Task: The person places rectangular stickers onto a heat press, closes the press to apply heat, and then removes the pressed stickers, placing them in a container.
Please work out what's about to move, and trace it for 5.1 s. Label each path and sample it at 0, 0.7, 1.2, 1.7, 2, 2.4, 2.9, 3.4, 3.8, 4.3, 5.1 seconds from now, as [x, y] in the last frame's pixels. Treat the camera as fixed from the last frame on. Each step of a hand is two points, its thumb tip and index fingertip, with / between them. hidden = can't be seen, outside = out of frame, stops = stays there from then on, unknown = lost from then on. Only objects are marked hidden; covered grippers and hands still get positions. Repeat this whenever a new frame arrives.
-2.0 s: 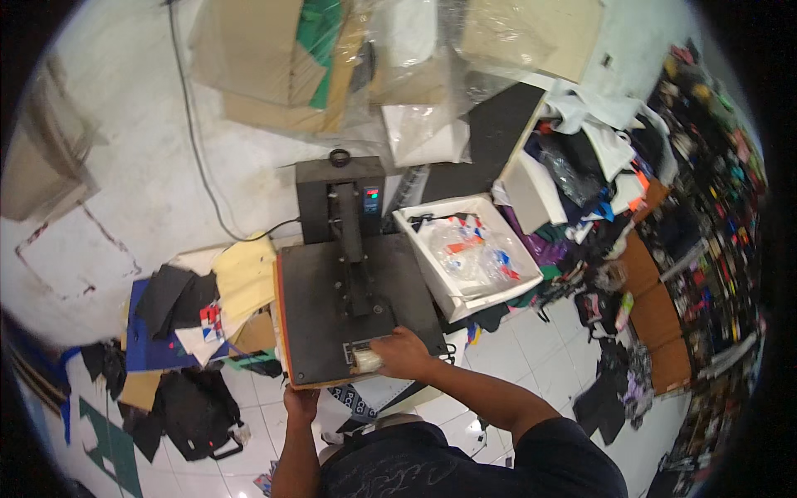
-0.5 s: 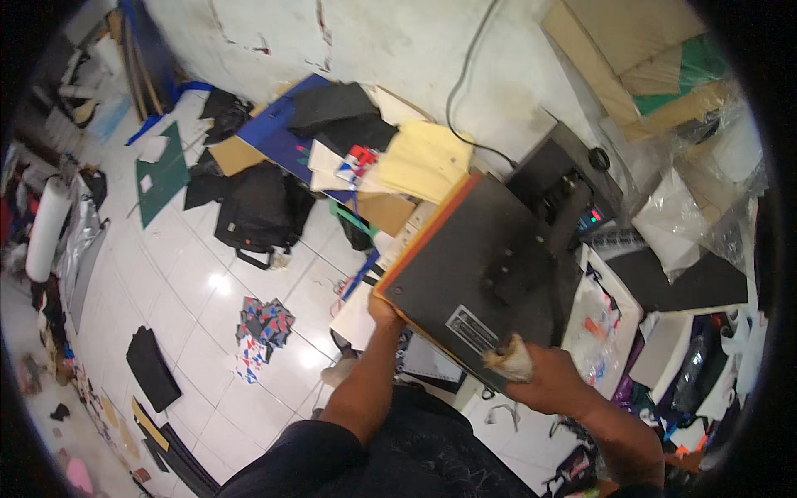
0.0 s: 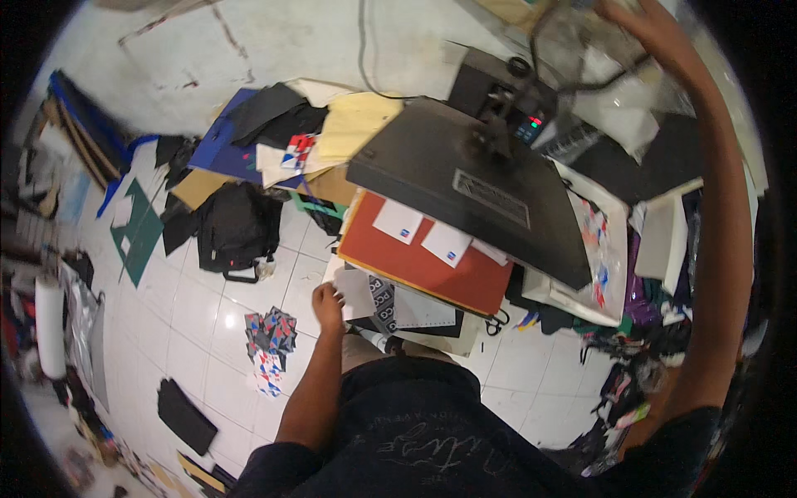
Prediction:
black heat press lid with lever: [471, 193] [477, 162] stops
white square patch with blue logo: hidden [398, 181] [398, 181] [398, 181] [398, 181] [402, 189] [402, 191] [377, 185] [340, 215] [318, 220] [343, 200]
white square patch with blue logo: [446, 244] [446, 244] [439, 235] [434, 237] [429, 252] stops
left hand: [328, 283]/[330, 282] [295, 321]/[294, 319] [369, 226]/[357, 220] [364, 226]/[358, 218] [361, 234]/[353, 228] [392, 185]/[379, 173] [401, 175]/[392, 159] [365, 189]/[360, 178] [330, 219]/[328, 199] [306, 213]/[311, 196] [324, 190]/[334, 186]
right hand: [610, 14]/outside [477, 243]/[487, 230] [425, 257]/[427, 253] [421, 261]/[422, 257] [419, 276]/[421, 271] [493, 269]/[502, 273] [485, 265]/[500, 274] [482, 259]/[493, 257] [377, 235]/[374, 232] [358, 218]/[353, 209] [415, 232]/[414, 217]

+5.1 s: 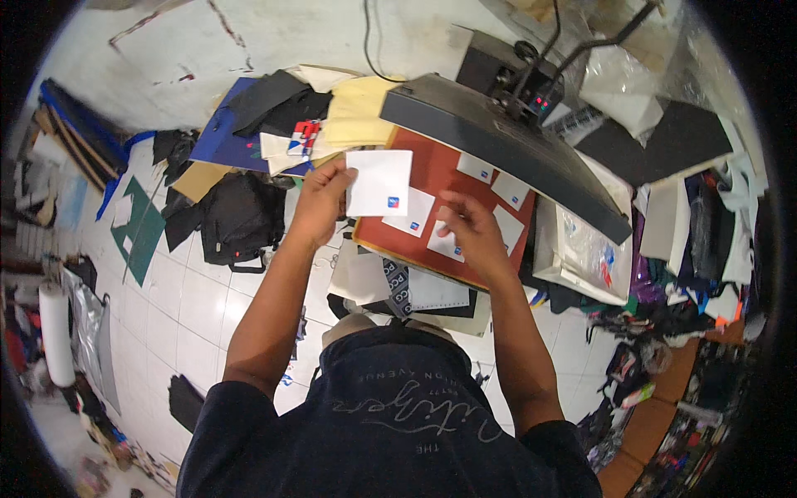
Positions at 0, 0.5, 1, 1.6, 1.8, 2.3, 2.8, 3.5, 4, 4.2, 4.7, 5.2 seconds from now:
white square patch with blue logo: [377, 183] [414, 164] [434, 170] stops
white square patch with blue logo: [507, 230] [507, 230] [507, 230] [504, 234] [498, 245] stops
white square patch with blue logo: [474, 167] hidden hidden hidden hidden hidden [458, 176] [475, 187] stops
white square patch with blue logo: [511, 189] hidden hidden hidden hidden hidden hidden hidden [500, 206] [505, 210] stops
left hand: [353, 172]/[363, 169] [395, 141]/[390, 131] [379, 224]/[380, 210] [388, 238]/[392, 223] [390, 240]/[393, 223] [382, 245]/[387, 229] [339, 317]/[337, 306] [383, 219]/[369, 206] [388, 218]/[373, 212] [383, 215]/[371, 217] [383, 212]/[378, 201] [434, 241]/[441, 220]
right hand: [445, 215]/[442, 200] [495, 282]/[496, 276] [501, 264]/[505, 252] [490, 261]/[489, 255] [491, 272]/[489, 266] [486, 170]/[490, 156] [466, 179]/[468, 170] [508, 180]/[511, 172] [507, 220]/[506, 215] [499, 231]/[500, 226] [447, 252]/[457, 239] [461, 249]/[471, 235]

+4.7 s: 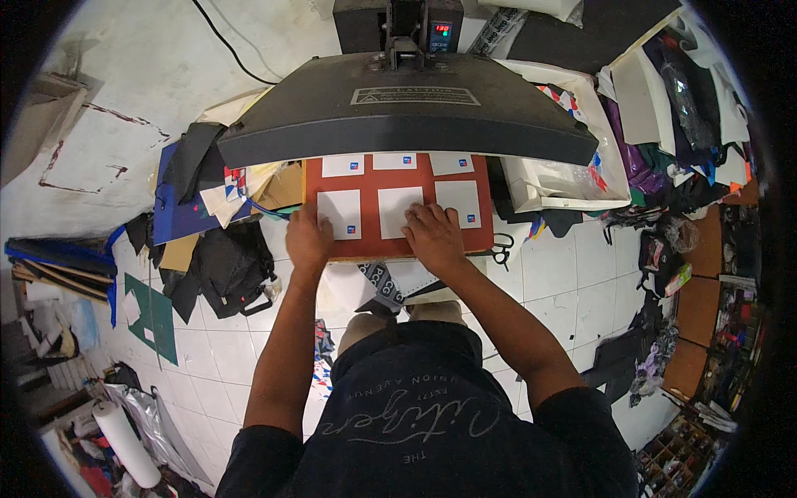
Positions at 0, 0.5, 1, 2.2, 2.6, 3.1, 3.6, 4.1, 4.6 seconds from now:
left hand: [328, 220]/[319, 211] [389, 226]/[387, 202] [342, 172]/[338, 152] [310, 212]/[306, 196] [328, 232]/[324, 211] [387, 233]/[383, 203] [384, 229]/[380, 202] [316, 317]/[310, 311] [335, 358]/[335, 354]
right hand: [407, 232]/[412, 214] [420, 222]/[425, 203] [395, 143]/[402, 131] [445, 159]/[456, 133] [446, 156]/[460, 133] [456, 221]/[456, 201] [457, 222]/[457, 200] [474, 327]/[483, 320] [550, 263]/[553, 268]

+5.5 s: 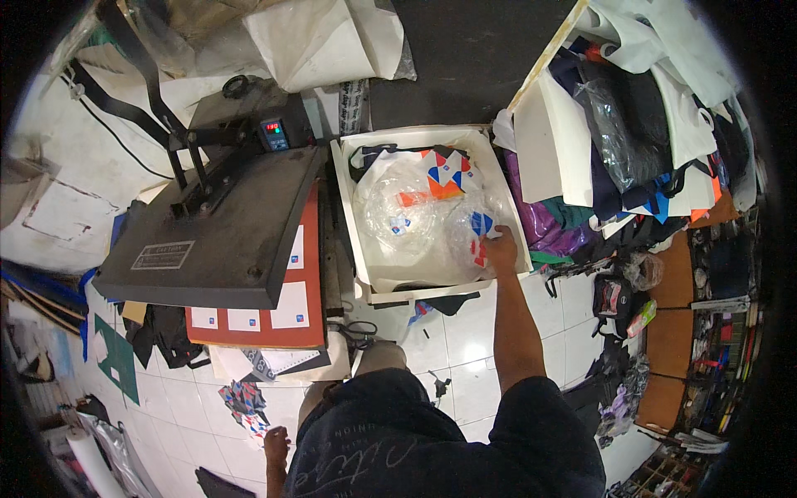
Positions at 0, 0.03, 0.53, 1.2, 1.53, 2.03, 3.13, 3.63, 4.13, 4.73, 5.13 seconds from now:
stack of red and blue transfer stickers: [481, 237] [480, 235] [407, 277] [218, 360] [206, 363] [201, 357] stops
red and blue transfer sticker: hidden hidden hidden [233, 338] [204, 305] [210, 308] stops
left hand: [283, 430]/[283, 428] [284, 428]/[284, 426] [313, 367]/[313, 345] [234, 347]/[237, 342] [221, 360]/[222, 344] [218, 357]/[210, 323] [215, 353]/[207, 319] stops
right hand: [480, 235]/[493, 231] [481, 236]/[492, 233] [415, 273]/[415, 261] [247, 340]/[255, 332] [215, 301]/[222, 294] [219, 304]/[225, 294] [220, 304]/[224, 292] [228, 302]/[234, 296] [227, 302]/[231, 295] unknown

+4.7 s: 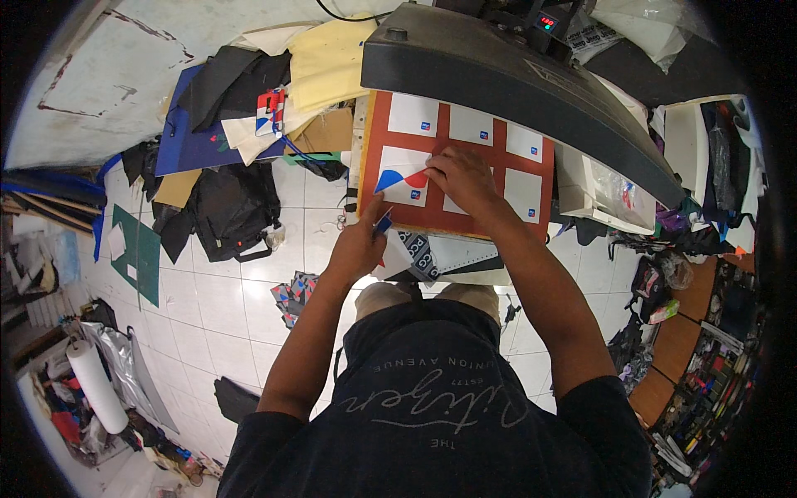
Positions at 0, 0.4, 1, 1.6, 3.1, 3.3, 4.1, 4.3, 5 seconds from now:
stack of red and blue transfer stickers: [384, 237] [383, 235] [378, 236] [399, 264] [449, 232] stops
red and blue transfer sticker: hidden hidden hidden [405, 262] [465, 189] stops
left hand: [380, 237]/[375, 194] [380, 238]/[375, 194] [377, 238]/[372, 196] [399, 257]/[401, 253] [437, 245]/[446, 204] stops

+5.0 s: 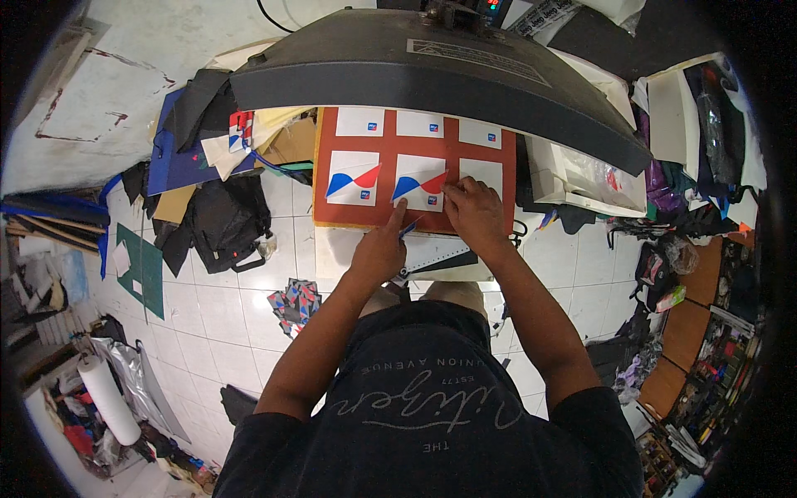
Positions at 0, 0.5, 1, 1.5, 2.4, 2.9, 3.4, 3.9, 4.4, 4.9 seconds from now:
stack of red and blue transfer stickers: [407, 229] [407, 229] [401, 237] [388, 269] [399, 271] [403, 257] [401, 266] [431, 261] hidden hidden
red and blue transfer sticker: hidden hidden hidden hidden hidden [408, 255] [423, 252] [491, 207] [479, 186] [476, 181]
left hand: [399, 242]/[401, 200] [395, 246]/[398, 203] [395, 253]/[396, 216] [398, 282]/[395, 274] [407, 273]/[410, 260] [414, 254]/[414, 247] [411, 262]/[412, 255] [435, 272]/[435, 260] [450, 253]/[456, 217] [450, 250]/[455, 208]
right hand: [451, 200]/[450, 189] [449, 201]/[448, 190] [457, 207]/[458, 199] [526, 288]/[499, 267] outside [439, 282]/[451, 261] [452, 244]/[454, 241] [519, 197]/[515, 196] [499, 176]/[502, 175] [494, 172]/[499, 169]

